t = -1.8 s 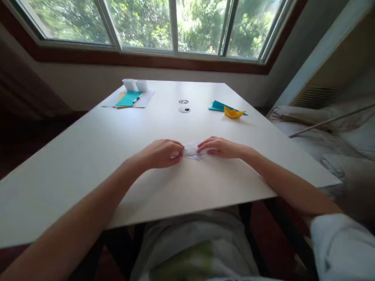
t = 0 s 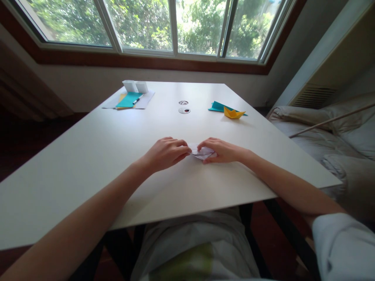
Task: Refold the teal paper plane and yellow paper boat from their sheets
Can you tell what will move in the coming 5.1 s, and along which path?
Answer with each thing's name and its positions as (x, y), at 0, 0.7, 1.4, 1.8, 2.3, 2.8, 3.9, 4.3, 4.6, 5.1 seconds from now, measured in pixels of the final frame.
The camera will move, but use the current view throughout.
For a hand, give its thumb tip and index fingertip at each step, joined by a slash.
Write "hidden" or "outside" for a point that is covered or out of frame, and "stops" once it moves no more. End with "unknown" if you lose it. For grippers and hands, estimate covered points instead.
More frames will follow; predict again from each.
white folded origami paper: (197, 153) (197, 153) (197, 159) (197, 159) (196, 161) (197, 161) (197, 154) stops
left hand: (188, 153)/(190, 154) (189, 149)/(187, 151) (190, 152)/(186, 155) (188, 153)/(190, 153) (186, 154)/(192, 157) (186, 159)/(192, 159) (191, 157)/(194, 159) (190, 156)/(196, 157) (188, 158)/(197, 160) (184, 159)/(195, 161)
right hand: (204, 163)/(198, 152) (204, 152)/(203, 150) (201, 151)/(202, 153) (202, 152)/(199, 151) (206, 155)/(199, 158) (208, 159)/(202, 158) (203, 155)/(202, 156) (202, 153)/(201, 152) (198, 155)/(201, 152) (207, 155)/(202, 154)

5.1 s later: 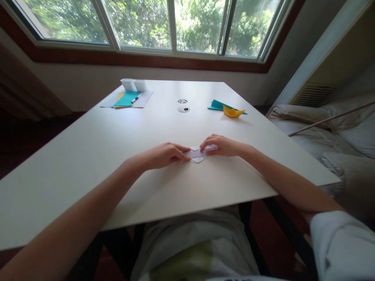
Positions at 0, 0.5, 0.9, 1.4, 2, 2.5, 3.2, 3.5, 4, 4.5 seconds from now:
white folded origami paper: (196, 155) (193, 154) (192, 155) (194, 154) (196, 147) (196, 154) stops
left hand: (183, 158)/(194, 160) (180, 164)/(188, 151) (184, 164)/(187, 144) (180, 154)/(190, 149) (187, 148)/(188, 149) (190, 152)/(185, 156) (188, 151)/(190, 151) (183, 153)/(192, 154) (193, 158)/(190, 155) (191, 157)/(191, 159)
right hand: (206, 154)/(201, 153) (207, 153)/(200, 155) (205, 155)/(198, 155) (205, 161)/(198, 154) (205, 148)/(202, 146) (203, 152)/(202, 152) (202, 151)/(197, 149) (204, 152)/(197, 154) (198, 157)/(197, 154) (199, 157)/(197, 154)

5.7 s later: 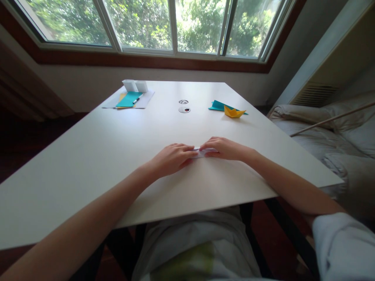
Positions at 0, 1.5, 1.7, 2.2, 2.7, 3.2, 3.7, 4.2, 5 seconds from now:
left hand: (191, 160)/(199, 155) (189, 153)/(194, 155) (190, 150)/(194, 149) (189, 155)/(193, 157) (185, 163)/(186, 158) (185, 154)/(188, 154) (188, 156)/(193, 149) (188, 155)/(192, 157) (193, 159)/(196, 157)
right hand: (207, 155)/(199, 152) (201, 155)/(199, 155) (200, 151)/(199, 153) (199, 152)/(196, 154) (205, 160)/(201, 155) (204, 149)/(203, 149) (204, 150)/(202, 150) (205, 156)/(199, 158) (203, 157)/(199, 158)

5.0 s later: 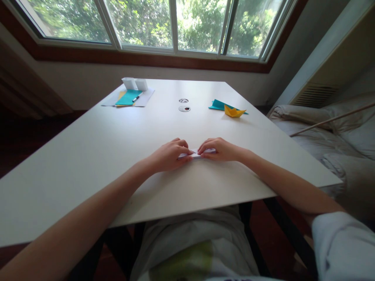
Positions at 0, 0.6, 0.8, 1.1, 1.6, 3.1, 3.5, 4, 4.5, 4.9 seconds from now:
left hand: (193, 158)/(196, 156) (191, 160)/(195, 156) (190, 160)/(193, 155) (189, 160)/(192, 148) (190, 160)/(192, 148) (186, 159)/(186, 154) (180, 150)/(186, 148) (186, 158)/(195, 154) (189, 162)/(194, 155) (192, 156)/(194, 157)
right hand: (203, 156)/(199, 157) (203, 155)/(198, 156) (202, 152)/(199, 154) (202, 147)/(196, 148) (199, 150)/(198, 152) (203, 156)/(198, 152) (204, 156)/(197, 150) (206, 155)/(201, 155) (206, 159)/(199, 154) (206, 152)/(199, 153)

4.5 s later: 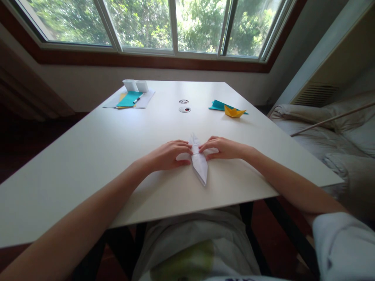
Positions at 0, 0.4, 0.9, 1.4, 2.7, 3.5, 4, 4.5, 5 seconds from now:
white folded origami paper: (198, 159) (198, 158) (197, 156) (197, 157) (196, 157) (193, 151) (194, 135) (195, 133) (195, 154)
left hand: (189, 162)/(195, 156) (192, 156)/(194, 157) (191, 150)/(192, 136) (193, 152)/(198, 151) (186, 157)/(195, 155) (182, 158)/(193, 153) (190, 145)/(193, 143) (192, 134)/(191, 136) (191, 151)/(189, 154)
right hand: (207, 159)/(199, 154) (206, 153)/(199, 154) (202, 149)/(197, 136) (201, 149)/(197, 145) (206, 156)/(198, 155) (200, 159)/(198, 158) (204, 143)/(201, 144) (203, 136)/(202, 133) (203, 151)/(201, 150)

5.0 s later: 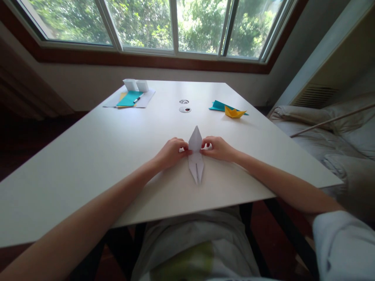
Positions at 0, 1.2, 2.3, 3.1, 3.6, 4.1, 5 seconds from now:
white folded origami paper: (196, 154) (196, 164) (196, 163) (194, 157) (195, 154) (197, 154) (194, 136)
left hand: (192, 151)/(189, 154) (194, 159)/(190, 157) (197, 179)/(191, 157) (189, 153)/(191, 155) (190, 152)/(191, 154) (191, 154)/(193, 156) (194, 143)/(194, 143)
right hand: (203, 151)/(201, 150) (202, 155)/(201, 156) (198, 170)/(201, 156) (202, 153)/(201, 154) (202, 149)/(203, 145) (200, 151)/(199, 140) (201, 145)/(198, 139)

